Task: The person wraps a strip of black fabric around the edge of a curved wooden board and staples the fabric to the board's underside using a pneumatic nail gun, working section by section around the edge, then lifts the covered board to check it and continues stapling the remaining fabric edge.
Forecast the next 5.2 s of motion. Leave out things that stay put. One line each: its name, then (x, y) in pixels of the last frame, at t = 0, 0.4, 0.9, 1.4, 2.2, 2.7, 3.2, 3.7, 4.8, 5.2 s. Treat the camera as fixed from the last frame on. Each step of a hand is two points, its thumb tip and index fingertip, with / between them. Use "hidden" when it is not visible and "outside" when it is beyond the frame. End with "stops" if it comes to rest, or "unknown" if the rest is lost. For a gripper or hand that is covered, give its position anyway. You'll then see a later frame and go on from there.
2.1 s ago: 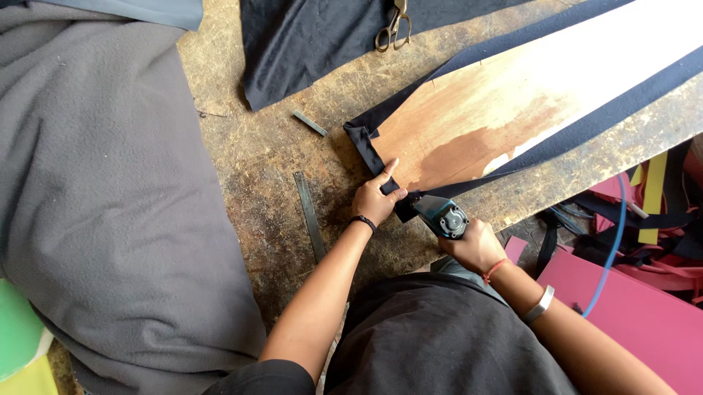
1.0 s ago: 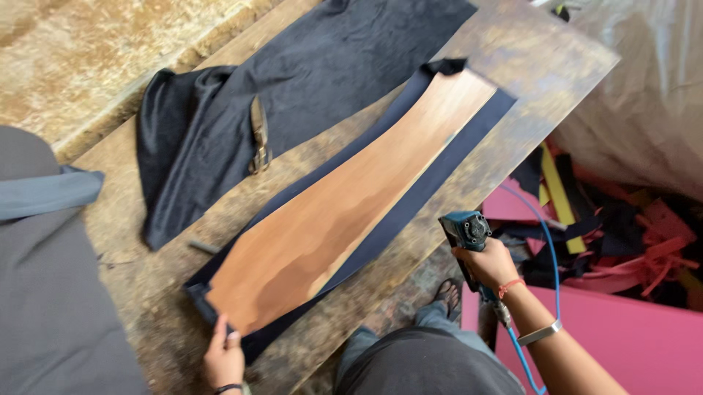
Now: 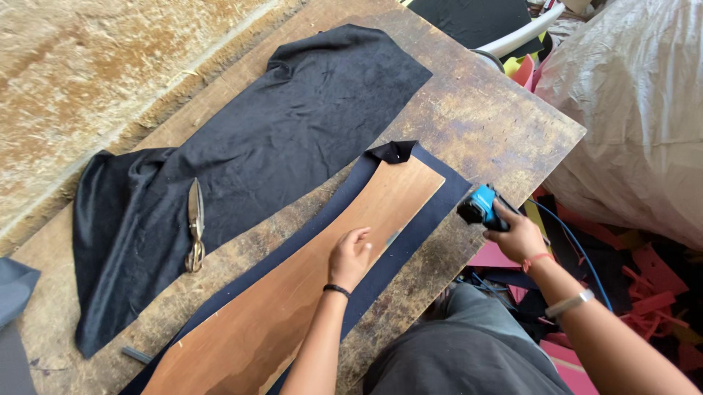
curved wooden board edged with dark fabric: (288, 291) (288, 291) (288, 291) (288, 291) (288, 291) (288, 291) (288, 291) (288, 291) (268, 305) (270, 302)
blue pneumatic staple gun: (489, 212) (489, 130) (476, 134) (476, 134) (476, 134) (475, 129) (444, 165) (458, 133) (466, 127) (466, 127)
left hand: (367, 244)/(365, 229) (388, 220)/(378, 207) (408, 186)/(371, 180) (398, 182)/(356, 185) (418, 185)/(363, 188) (418, 191)/(364, 183) (415, 189)/(363, 178) (413, 192)/(364, 179) (419, 200)/(394, 206) (431, 201)/(397, 198)
right hand: (484, 235)/(496, 200) (481, 152)/(480, 117) (429, 182)/(431, 172) (424, 181)/(435, 185) (421, 207)/(428, 209) (479, 157)/(474, 121) (454, 174)/(450, 163) (462, 145)/(459, 129) (422, 207)/(425, 213) (410, 210)/(423, 209)

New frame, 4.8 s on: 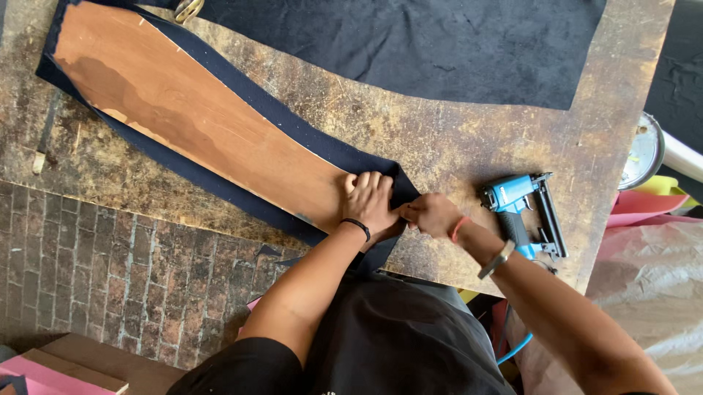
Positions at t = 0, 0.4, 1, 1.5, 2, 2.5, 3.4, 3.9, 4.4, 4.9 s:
blue pneumatic staple gun: (520, 210) (520, 210) (527, 205) (442, 217) (508, 207) (509, 219) (502, 206) (428, 205) (418, 237) (492, 218)
left hand: (407, 204)/(386, 182) (411, 217)/(394, 181) (406, 191)/(395, 189) (402, 190)/(395, 187) (401, 218)/(379, 220) (398, 220)/(379, 221) (387, 207)/(372, 202) (383, 205)/(367, 200) (381, 205)/(366, 202) (373, 168)/(384, 153)
right hand: (402, 211)/(400, 216) (391, 201)/(400, 213) (501, 213)/(541, 192) (429, 225)/(447, 223) (486, 217)/(518, 193) (427, 189)/(378, 192) (481, 224)/(511, 204) (420, 224)/(446, 226) (414, 254)/(436, 249) (469, 225)/(497, 201)

